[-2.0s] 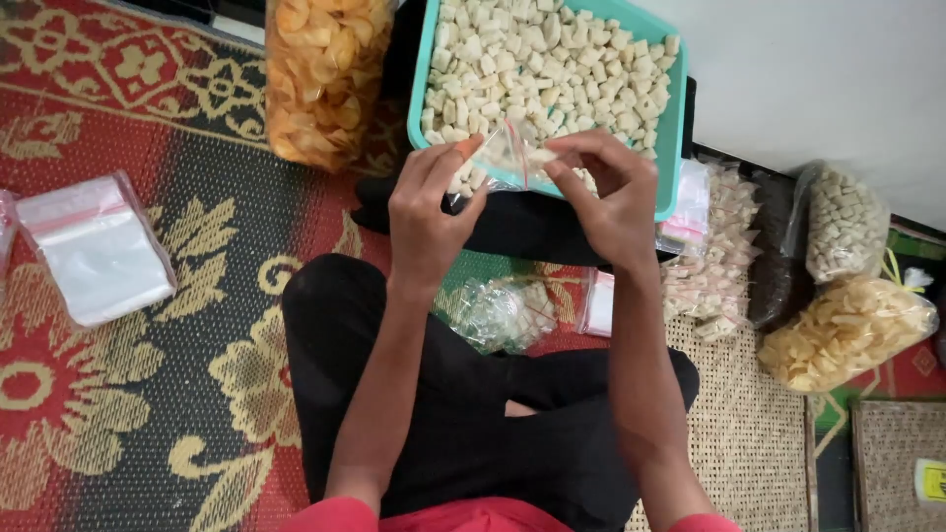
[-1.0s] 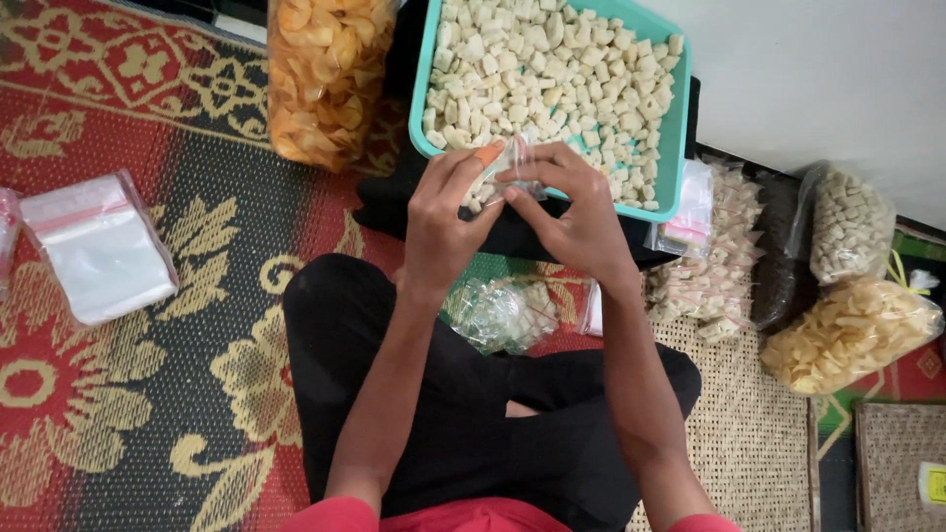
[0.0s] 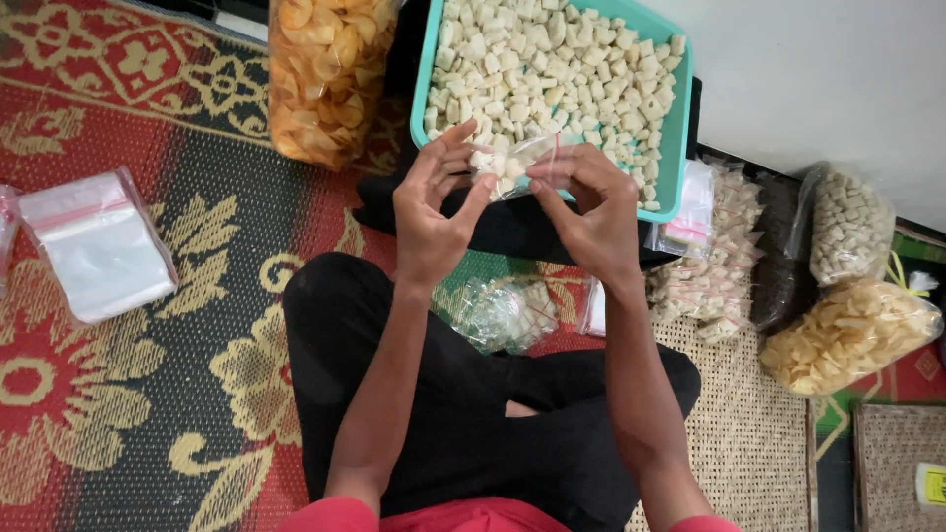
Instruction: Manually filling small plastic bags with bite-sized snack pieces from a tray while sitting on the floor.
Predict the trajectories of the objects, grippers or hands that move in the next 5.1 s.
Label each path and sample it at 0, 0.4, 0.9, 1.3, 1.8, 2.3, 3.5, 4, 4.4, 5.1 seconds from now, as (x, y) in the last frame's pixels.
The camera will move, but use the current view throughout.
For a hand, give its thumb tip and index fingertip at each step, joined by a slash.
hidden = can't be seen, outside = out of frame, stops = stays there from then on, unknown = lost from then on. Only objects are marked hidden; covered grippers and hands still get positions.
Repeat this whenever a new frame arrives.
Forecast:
small clear zip bag with red strip: (514, 166) (516, 167) (541, 205) (536, 239) (544, 191) (521, 82) (512, 107) (517, 115) (545, 135) (584, 146)
pale snack cube: hidden hidden hidden hidden hidden hidden hidden hidden (589, 132) (607, 141)
left hand: (497, 176)/(471, 122) (496, 172)/(475, 121) (542, 250)/(533, 169) (558, 268)/(549, 186) (545, 226)/(543, 163) (518, 118)/(507, 62) (498, 145)/(494, 75) (501, 153)/(497, 90) (531, 160)/(524, 113) (569, 170)/(570, 131)
right hand: (529, 182)/(529, 170) (532, 188)/(531, 173) (559, 230)/(546, 209) (584, 238)/(539, 238) (573, 190)/(570, 188) (561, 82)/(558, 68) (495, 87)/(494, 62) (521, 88)/(511, 59) (594, 128)/(591, 115) (615, 137)/(622, 128)

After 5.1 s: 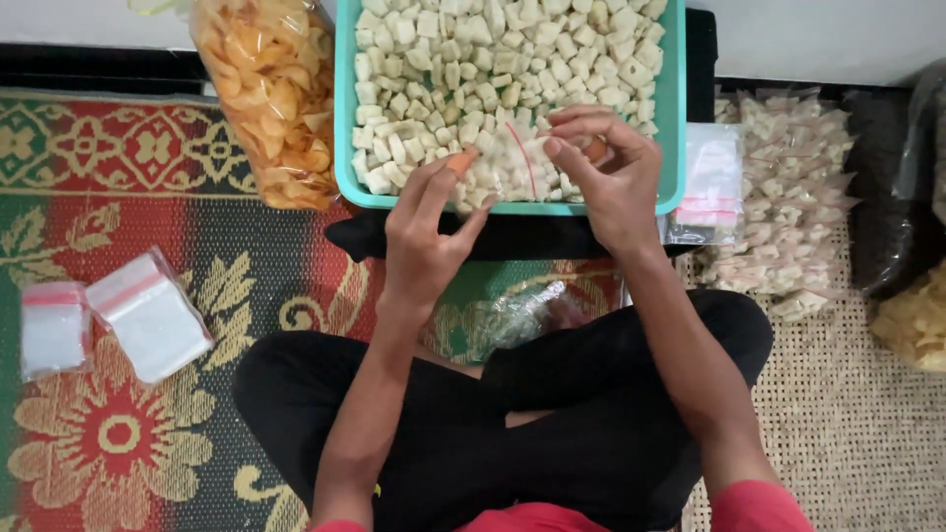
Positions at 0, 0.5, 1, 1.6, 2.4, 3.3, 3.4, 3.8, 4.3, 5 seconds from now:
small clear zip bag with red strip: (503, 167) (486, 195) (480, 193) (488, 207) (491, 205) (501, 187) (500, 187) (503, 193) (495, 201) (402, 165)
pale snack cube: (541, 148) (519, 175) (517, 182) (518, 192) hidden hidden hidden hidden hidden hidden
left hand: (497, 194)/(474, 158) (516, 213)/(486, 167) (485, 198)/(465, 177) (493, 201)/(480, 203) (523, 210)/(487, 176) (483, 199)/(453, 138) (482, 201)/(449, 139) (531, 222)/(472, 164) (494, 216)/(468, 190) (414, 205)/(360, 161)
right hand: (548, 142)/(556, 128) (526, 177)/(534, 163) (530, 179)/(538, 167) (534, 189)/(544, 177) (516, 196)/(520, 182) (535, 195)/(536, 195) (538, 197)/(540, 198) (538, 199)/(539, 196) (525, 200)/(525, 200) (498, 139)/(491, 107)

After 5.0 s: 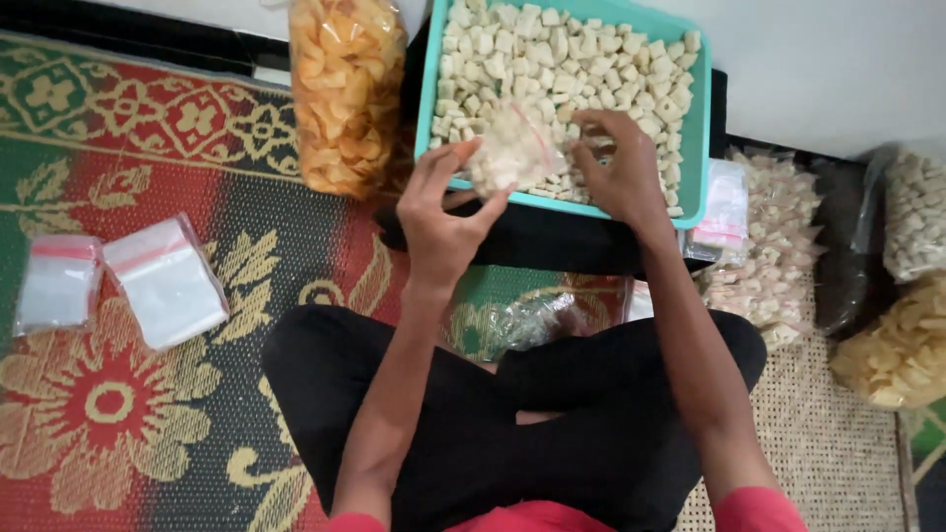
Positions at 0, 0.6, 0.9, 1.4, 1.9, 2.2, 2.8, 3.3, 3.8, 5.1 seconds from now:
small clear zip bag with red strip: (511, 149) (522, 164) (520, 166) (518, 169) (527, 173) (526, 181) (518, 191) (557, 172) (556, 178) (559, 185)
pale snack cube: hidden hidden (586, 117) (566, 156) (560, 154) (544, 170) hidden hidden hidden hidden
left hand: (510, 189)/(477, 140) (515, 189)/(488, 140) (520, 184)/(491, 149) (533, 191)/(504, 140) (534, 194)/(509, 166) (534, 198)/(512, 171) (546, 197)/(513, 164) (540, 193)/(528, 162) (540, 197)/(530, 178) (543, 199)/(527, 156)
right hand: (576, 145)/(576, 115) (579, 144)/(574, 118) (602, 121)/(597, 105) (578, 159)/(578, 140) (574, 162)/(580, 148) (556, 179)/(562, 165) (536, 191)/(538, 176) (585, 176)/(594, 169) stops

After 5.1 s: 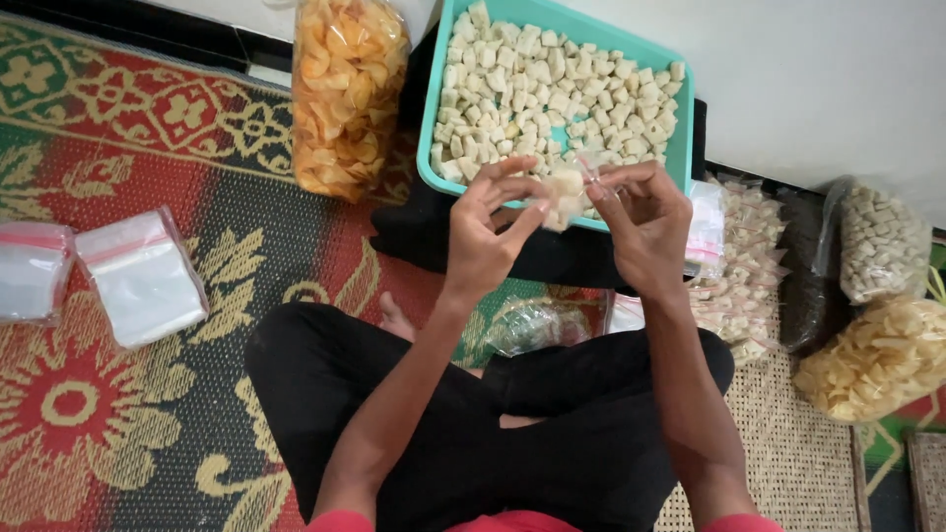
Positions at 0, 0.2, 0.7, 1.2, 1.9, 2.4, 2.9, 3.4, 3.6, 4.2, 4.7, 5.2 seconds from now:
small clear zip bag with red strip: (563, 194) (562, 200) (562, 211) (556, 224) (543, 228) (551, 190) (536, 179) (519, 173) (518, 173) (496, 153) (508, 158) (539, 166)
pale snack cube: hidden hidden hidden hidden hidden hidden hidden hidden hidden (552, 161) (549, 149) (579, 160)
left hand: (548, 205)/(534, 164) (553, 207)/(539, 171) (556, 204)/(541, 167) (567, 212)/(548, 187) (562, 214)/(546, 186) (551, 204)/(537, 164) (533, 204)/(520, 159) (506, 197)/(501, 149) (506, 199)/(502, 150) (489, 187)/(469, 142) (503, 186)/(487, 141) (522, 194)/(513, 167)
right hand: (585, 189)/(596, 183) (579, 188)/(591, 183) (578, 198)/(589, 192) (570, 211)/(578, 205) (566, 226)/(566, 221) (584, 196)/(591, 189) (564, 208)/(574, 175) (546, 206)/(549, 181) (549, 207)/(551, 185) (547, 161)/(551, 143) (556, 162)/(554, 135) (577, 176)/(592, 151)

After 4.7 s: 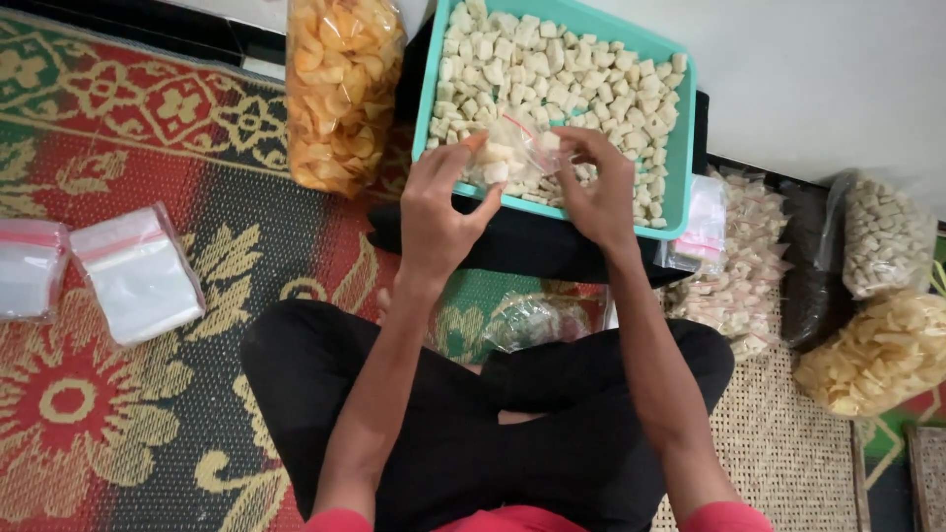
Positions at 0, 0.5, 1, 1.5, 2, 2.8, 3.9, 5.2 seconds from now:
small clear zip bag with red strip: (507, 152) (538, 159) (538, 166) (538, 165) (538, 161) (534, 170) (556, 174) (538, 156)
pale snack cube: (548, 142) (579, 153) (570, 158) (560, 166) hidden hidden hidden hidden
left hand: (502, 181)/(485, 134) (521, 189)/(512, 161) (523, 192)/(512, 167) (525, 191)/(513, 165) (525, 186)/(510, 164) (542, 194)/(524, 152) (561, 215)/(523, 164) (534, 197)/(509, 152)
right hand: (556, 155)/(554, 127) (577, 170)/(593, 143) (571, 175)/(586, 155) (567, 178)/(576, 159) (551, 191)/(553, 158) (548, 184)/(547, 169) (594, 177)/(585, 167) (574, 163)/(575, 156)

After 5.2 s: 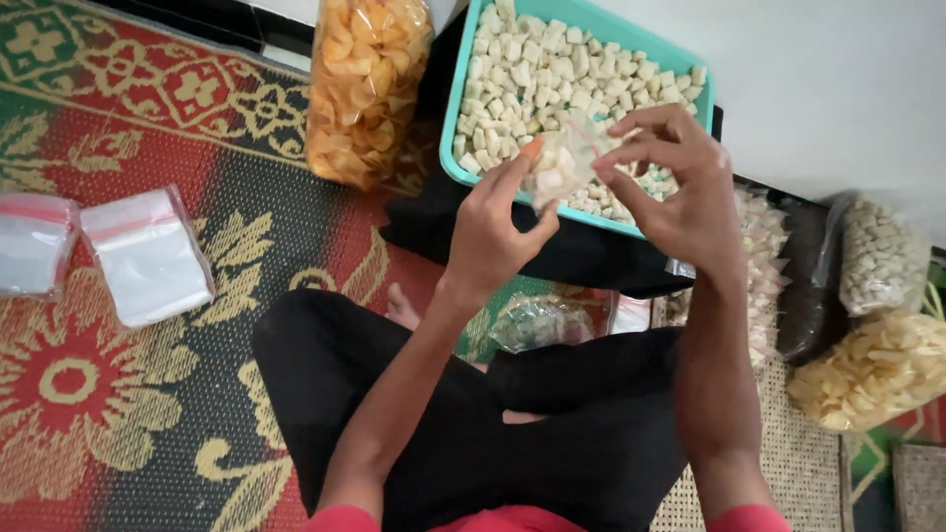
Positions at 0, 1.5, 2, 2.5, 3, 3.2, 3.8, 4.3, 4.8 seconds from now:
small clear zip bag with red strip: (565, 160) (536, 161) (540, 166) (545, 173) (542, 173) (540, 174) (555, 177) (544, 183) (540, 172)
pale snack cube: hidden (572, 121) (595, 160) (582, 165) (564, 165) hidden hidden hidden hidden
left hand: (557, 201)/(536, 154) (528, 189)/(511, 140) (530, 187)/(519, 149) (540, 193)/(519, 170) (543, 195)/(521, 173) (540, 193)/(520, 175) (568, 208)/(533, 133) (561, 205)/(538, 144) (548, 191)/(525, 140)
right hand: (601, 169)/(603, 161) (571, 127)/(575, 112) (597, 170)/(609, 152) (583, 177)/(597, 162) (560, 189)/(579, 156) (557, 195)/(567, 177) (591, 176)/(587, 164) (569, 196)/(564, 169) (576, 178)/(573, 170)

